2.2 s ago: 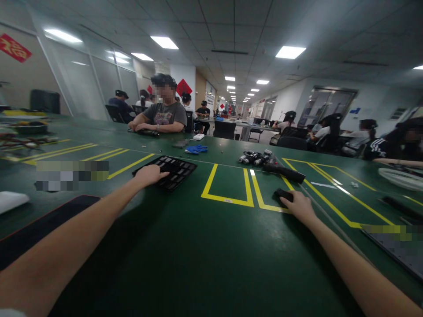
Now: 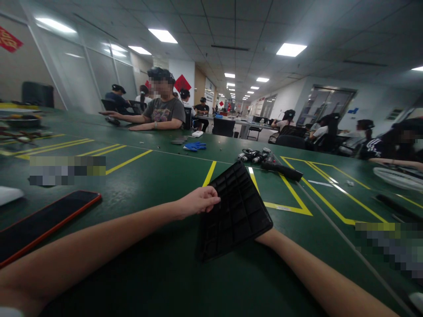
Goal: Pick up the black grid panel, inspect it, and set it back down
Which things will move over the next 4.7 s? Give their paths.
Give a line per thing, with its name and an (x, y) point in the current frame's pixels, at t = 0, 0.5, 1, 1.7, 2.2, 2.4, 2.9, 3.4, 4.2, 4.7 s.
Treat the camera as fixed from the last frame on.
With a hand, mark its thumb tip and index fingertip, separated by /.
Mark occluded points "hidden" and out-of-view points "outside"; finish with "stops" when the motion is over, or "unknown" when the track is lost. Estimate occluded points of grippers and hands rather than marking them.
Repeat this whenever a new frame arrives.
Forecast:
black grid panel: (234, 211) (234, 211) (234, 211) (234, 211) (234, 212) (235, 211) (183, 167) (165, 171) stops
small black handheld device: hidden hidden hidden hidden hidden hidden (280, 186) (282, 189) (285, 195) (285, 195)
left hand: (223, 200)/(216, 202) (220, 200)/(213, 202) (220, 200)/(216, 202) (219, 203)/(212, 206) (214, 195)/(214, 194) (222, 213)/(220, 200) (182, 171)/(173, 170) (177, 167)/(183, 159) (234, 266)/(246, 264) (207, 201)/(204, 200)

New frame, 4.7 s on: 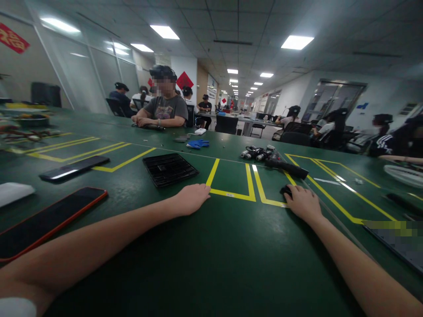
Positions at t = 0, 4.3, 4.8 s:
black grid panel: (170, 169) (244, 209) (197, 164)
small black handheld device: (290, 193) hidden (269, 186)
left hand: (210, 198)/(208, 197) (225, 211)/(222, 197) (191, 169)/(184, 166)

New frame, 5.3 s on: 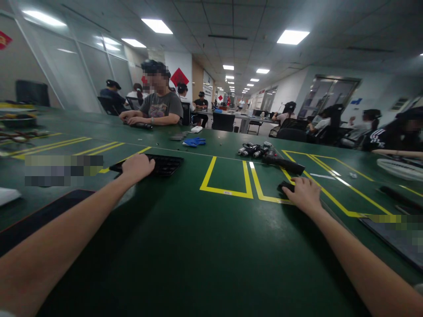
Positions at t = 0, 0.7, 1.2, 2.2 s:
black grid panel: (174, 164) (149, 166) stops
right hand: (283, 185)/(290, 180) (264, 187)/(264, 179) (285, 188)/(286, 182) (286, 188)/(293, 180)

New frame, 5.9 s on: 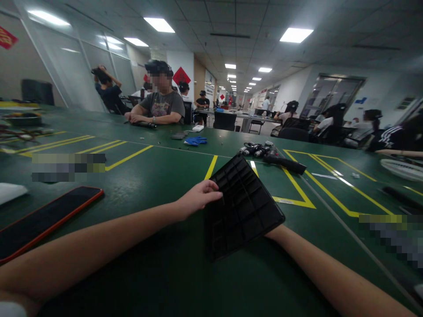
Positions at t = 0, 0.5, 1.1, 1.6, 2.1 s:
black grid panel: (243, 205) (211, 175) (146, 164) stops
small black handheld device: hidden (255, 185) (289, 188) (291, 190) (289, 187)
left hand: (221, 196)/(218, 192) (202, 178)/(195, 172) (158, 159)/(156, 161) (208, 189)/(214, 184) (212, 194)/(216, 187)

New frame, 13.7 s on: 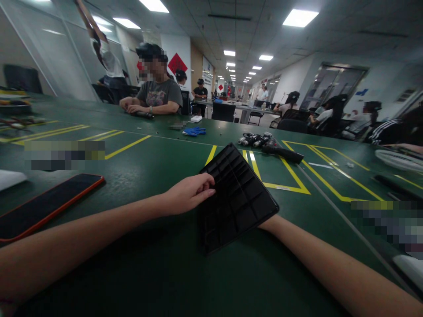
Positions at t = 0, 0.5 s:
left hand: (212, 192)/(213, 191) (209, 183)/(207, 183)

